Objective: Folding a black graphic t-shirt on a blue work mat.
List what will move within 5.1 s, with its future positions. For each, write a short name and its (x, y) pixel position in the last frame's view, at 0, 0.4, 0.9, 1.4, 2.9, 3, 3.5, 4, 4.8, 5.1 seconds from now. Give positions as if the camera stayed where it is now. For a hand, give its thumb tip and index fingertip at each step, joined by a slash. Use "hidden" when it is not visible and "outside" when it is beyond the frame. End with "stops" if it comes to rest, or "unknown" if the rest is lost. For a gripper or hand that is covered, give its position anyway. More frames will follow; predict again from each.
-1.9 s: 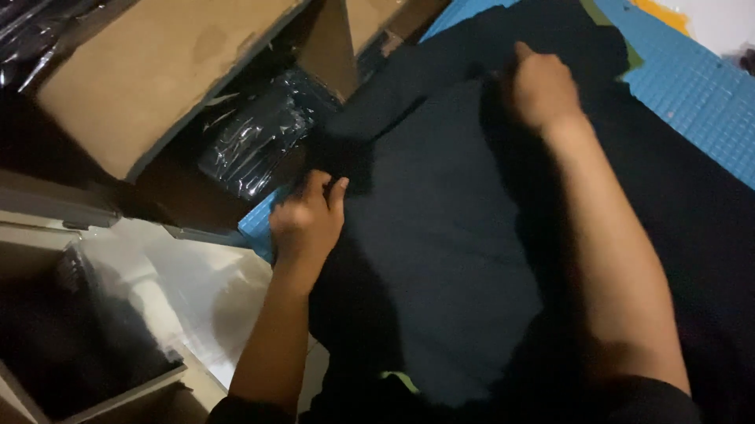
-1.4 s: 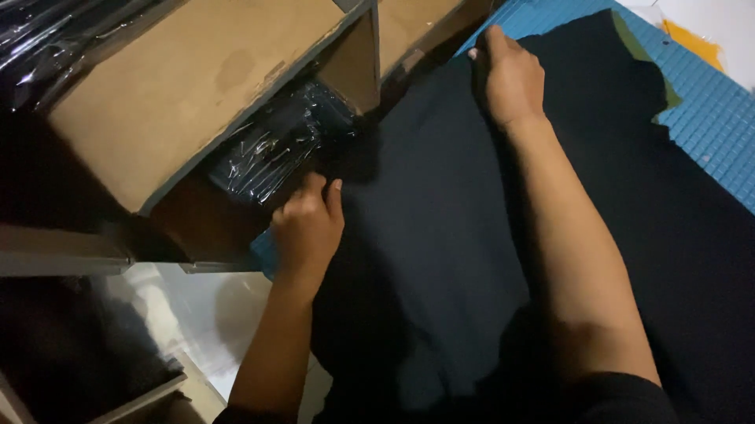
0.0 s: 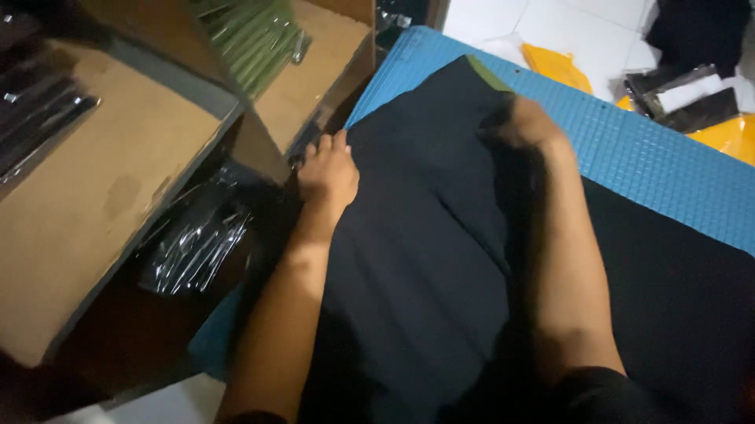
black t-shirt: (490, 324) (479, 322) (475, 311) (474, 314) (486, 317) (484, 318) (489, 321) (487, 322) (457, 300) (472, 306)
left hand: (346, 148)/(342, 136) (347, 145)/(340, 132) (346, 143)/(343, 130) (344, 145)/(343, 131) (348, 140)/(341, 137) (348, 140)/(340, 137) (350, 142)/(345, 139) (353, 143)/(345, 140) (469, 177)/(474, 167) (530, 198)/(536, 175)
right hand: (476, 135)/(493, 130) (484, 103)/(492, 95) (461, 102)/(493, 98) (473, 90)/(502, 119) (556, 257)/(586, 250) (576, 281)/(609, 270) (688, 256)/(719, 267) outside (694, 249)/(710, 252) (718, 256)/(738, 267)

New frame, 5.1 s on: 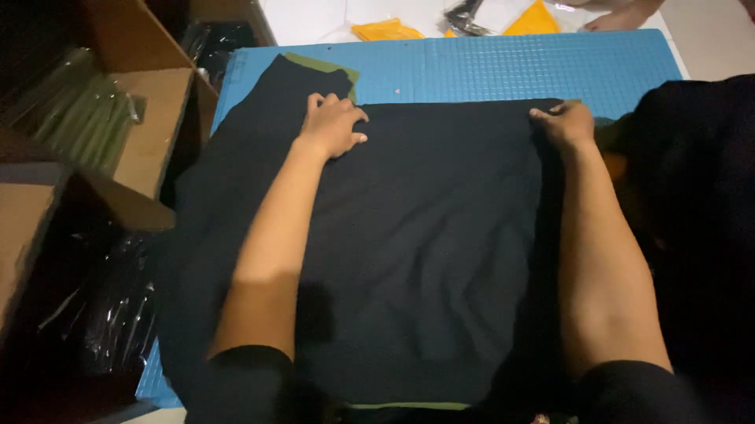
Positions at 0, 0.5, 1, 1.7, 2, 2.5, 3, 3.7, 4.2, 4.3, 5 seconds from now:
black t-shirt: (377, 247) (382, 246) (378, 247) (390, 248) (392, 252) (386, 260) (383, 270) (369, 280) (365, 274) (371, 270) (363, 270)
left hand: (365, 138)/(363, 119) (367, 109)/(362, 120) (339, 125)/(327, 122) (414, 304)/(418, 257) (349, 390)/(340, 352) (322, 359)/(321, 359) (292, 381)/(290, 372) (238, 400)/(234, 405) (195, 401)/(158, 383) (204, 398)/(169, 373) outside
right hand: (528, 115)/(549, 116) (531, 104)/(553, 108) (538, 116)/(554, 115) (512, 220)/(523, 199) (555, 370)/(565, 331) (588, 349)/(594, 338) (611, 386)/(618, 383) (298, 389)/(293, 378) (291, 322)/(285, 321) (298, 284)/(302, 293) outside/(269, 420)

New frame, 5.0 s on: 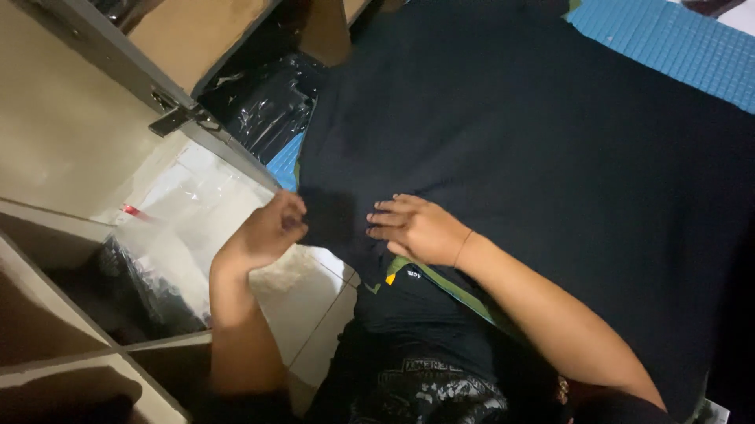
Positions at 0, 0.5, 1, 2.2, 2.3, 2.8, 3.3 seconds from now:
left hand: (306, 232)/(304, 210) (316, 162)/(304, 164) (352, 115)/(328, 111) (498, 69)/(489, 33) (543, 99)/(554, 57) (465, 47)/(447, 16) (517, 176)/(540, 142)
right hand: (384, 241)/(374, 232) (377, 249)/(361, 228) (448, 253)/(460, 198) (695, 125)/(740, 109) (606, 108)/(636, 77) (697, 113)/(740, 104) (558, 190)/(580, 153)

